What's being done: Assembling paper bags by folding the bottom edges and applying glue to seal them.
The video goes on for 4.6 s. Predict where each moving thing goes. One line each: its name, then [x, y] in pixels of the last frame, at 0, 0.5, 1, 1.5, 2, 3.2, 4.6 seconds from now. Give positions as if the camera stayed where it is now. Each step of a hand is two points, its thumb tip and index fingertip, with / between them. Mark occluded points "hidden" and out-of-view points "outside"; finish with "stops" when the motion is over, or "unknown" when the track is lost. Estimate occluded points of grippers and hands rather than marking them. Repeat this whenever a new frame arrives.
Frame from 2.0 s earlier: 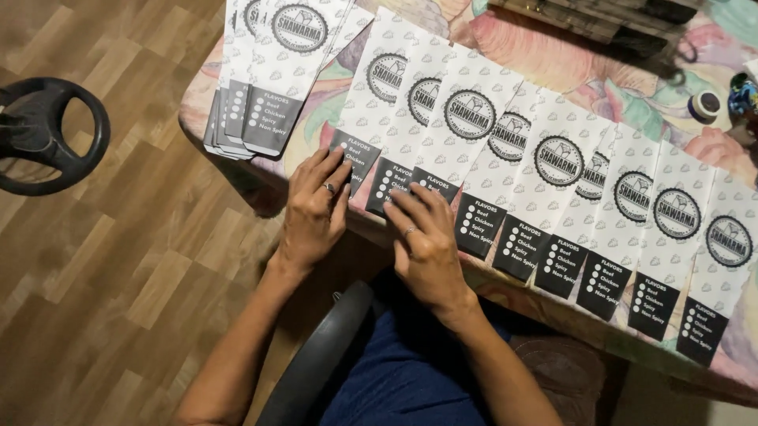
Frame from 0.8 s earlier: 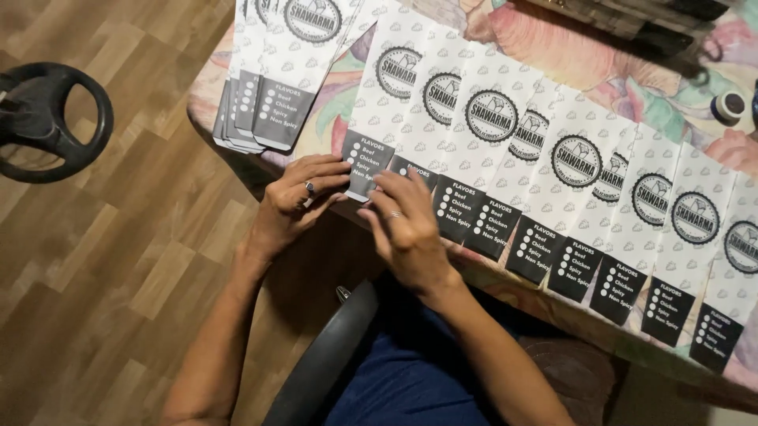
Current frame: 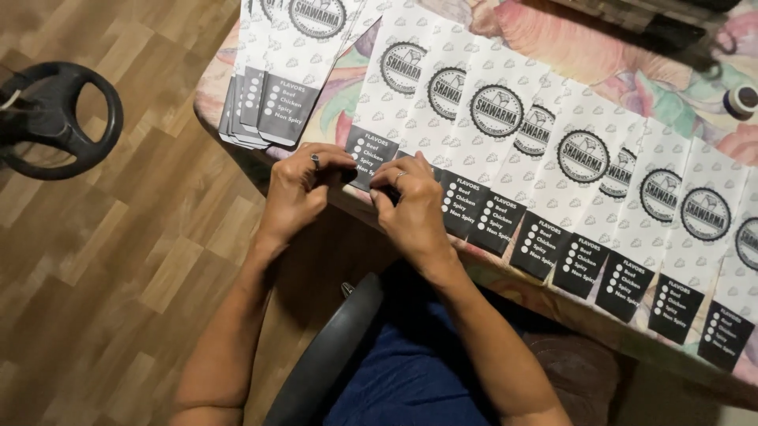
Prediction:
white and black shawarma paper bag: [306, 45] [308, 49] [302, 45] [313, 45] [331, 74] [331, 79] [388, 84]
left hand: [339, 172]/[356, 166] [306, 129]/[291, 108] [280, 108]/[272, 109] [260, 79]/[250, 87] [322, 151]/[324, 147] [294, 169]/[294, 164] [382, 175]/[384, 166]
right hand: [371, 195]/[374, 190] [367, 196]/[366, 185] [366, 196]/[366, 188] [366, 197]/[366, 187] [364, 196]/[365, 181] [305, 177]/[314, 174] [609, 273]/[609, 271]

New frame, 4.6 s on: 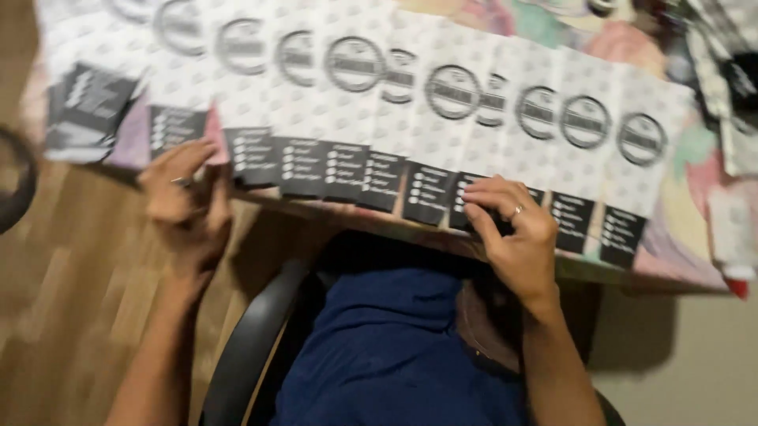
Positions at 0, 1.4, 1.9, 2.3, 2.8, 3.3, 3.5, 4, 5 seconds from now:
white glue bottle with red tip: [730, 234] [730, 234] [730, 234] [730, 234] [730, 234] outside outside [700, 274] [681, 272]
left hand: [220, 159]/[215, 150] [208, 157]/[190, 131] [315, 191]/[309, 163] [350, 215]/[353, 183] [450, 209]/[454, 197] [609, 248]/[627, 240] [615, 245]/[630, 229] [597, 268]/[625, 237] [603, 269]/[626, 235]
right hand: [464, 202]/[464, 200] [307, 206]/[315, 182] [343, 207]/[358, 179] [363, 214]/[381, 195] [659, 223]/[681, 200] [747, 256]/outside outside [687, 282]/[722, 283] [670, 281]/[704, 281]

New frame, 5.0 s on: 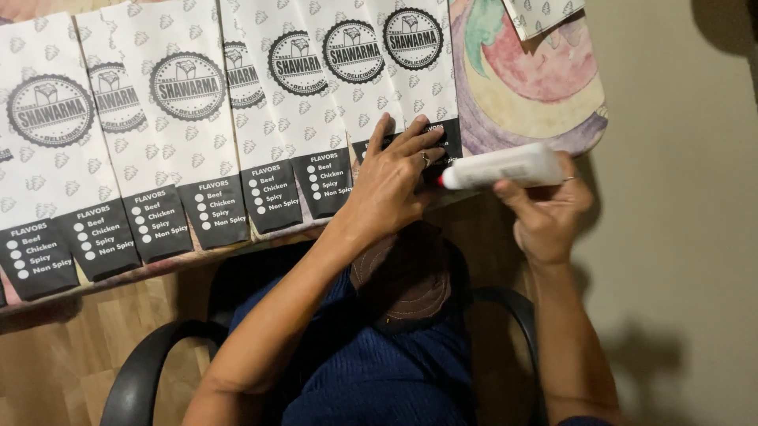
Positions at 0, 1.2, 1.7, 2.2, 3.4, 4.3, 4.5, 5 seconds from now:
white glue bottle with red tip: [503, 168] [502, 169] [543, 178] [449, 186] [441, 192] [464, 193] [416, 198] [380, 208]
left hand: [437, 197]/[442, 154] [417, 161]/[441, 158] [413, 190]/[401, 158] [381, 216]/[385, 181] [368, 186]/[383, 184] [328, 191]/[332, 182] [326, 221]/[321, 197] [327, 232]/[320, 194]
right hand: [500, 180]/[529, 166] [502, 177]/[532, 164] [544, 183]/[573, 170] [443, 199]/[471, 180] [436, 199]/[467, 185] [462, 199]/[496, 185] [411, 208]/[443, 188] [378, 220]/[402, 203]

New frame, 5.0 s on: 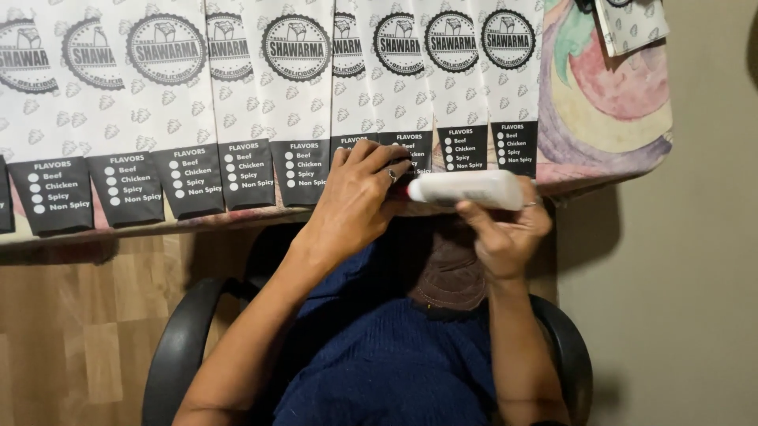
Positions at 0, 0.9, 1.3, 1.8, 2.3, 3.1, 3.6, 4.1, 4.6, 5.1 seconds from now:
white glue bottle with red tip: [467, 189] [517, 193] [506, 192] [407, 188] [449, 189] [443, 184] [378, 184] [385, 182] [351, 187] [398, 186]
left hand: [406, 206]/[408, 168] [389, 179]/[411, 168] [364, 179]/[368, 173] [356, 216]/[354, 185] [353, 196]/[353, 182] [290, 178]/[299, 176] [299, 205]/[291, 183] [307, 217]/[299, 180] [300, 222]/[297, 181] [301, 199]/[297, 179]
right hand: [460, 201]/[487, 188] [508, 203]/[543, 190] [501, 199]/[536, 184] [405, 200]/[428, 184] [441, 200]/[471, 185] [434, 193]/[467, 177] [375, 196]/[402, 178] [383, 191]/[409, 173] [348, 199]/[369, 178] [390, 198]/[420, 179]

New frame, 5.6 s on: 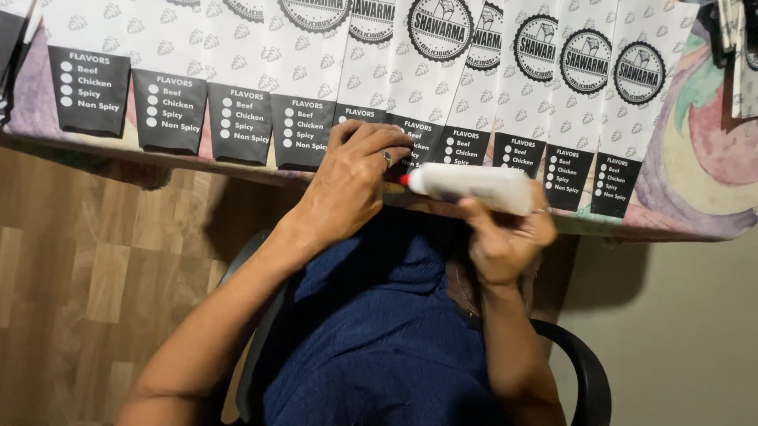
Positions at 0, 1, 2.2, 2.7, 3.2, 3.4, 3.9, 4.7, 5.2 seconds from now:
white glue bottle with red tip: [470, 186] [560, 184] [454, 164] [399, 159] [432, 168] [394, 165] [454, 162] [332, 141] [350, 152]
left hand: [383, 160]/[407, 159] [397, 176]/[429, 150] [342, 177]/[349, 144] [340, 186]/[344, 143] [343, 165]/[344, 149] [328, 150]/[342, 149] [285, 139]/[287, 116] [269, 175]/[272, 137] [272, 154]/[272, 136]
right hand: [464, 196]/[497, 184] [562, 192]/[606, 166] [452, 177]/[480, 158] [393, 174]/[423, 151] [421, 181]/[454, 162] [391, 181]/[423, 161] [454, 173]/[489, 151] [330, 155]/[356, 134] [346, 168]/[373, 145]

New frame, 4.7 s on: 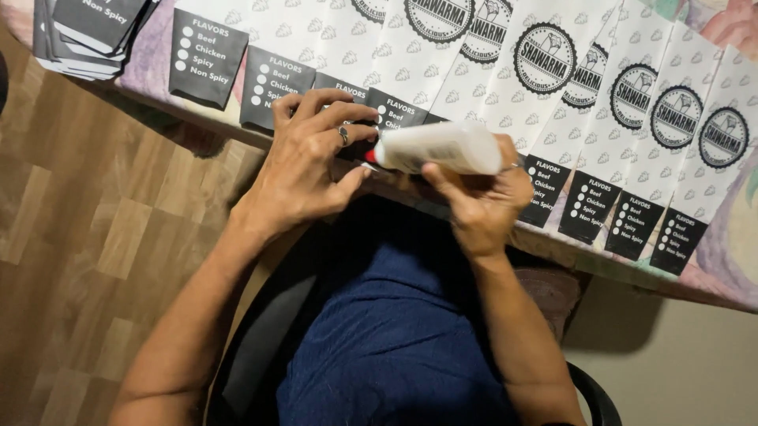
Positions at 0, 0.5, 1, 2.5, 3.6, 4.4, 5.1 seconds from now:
white glue bottle with red tip: [436, 149] [450, 163] [503, 175] [363, 132] [435, 158] [298, 95] [302, 101]
left hand: [365, 170]/[376, 134] [369, 150]/[375, 133] [353, 149]/[379, 131] [316, 154]/[323, 117] [278, 125]/[299, 104] [254, 139]/[260, 107] [228, 122]/[258, 108]
right hand: [431, 163]/[462, 147] [444, 178]/[475, 160] [501, 181]/[530, 178] [360, 153]/[389, 125] [433, 169]/[463, 158] [290, 120]/[317, 96] [297, 128]/[326, 104]

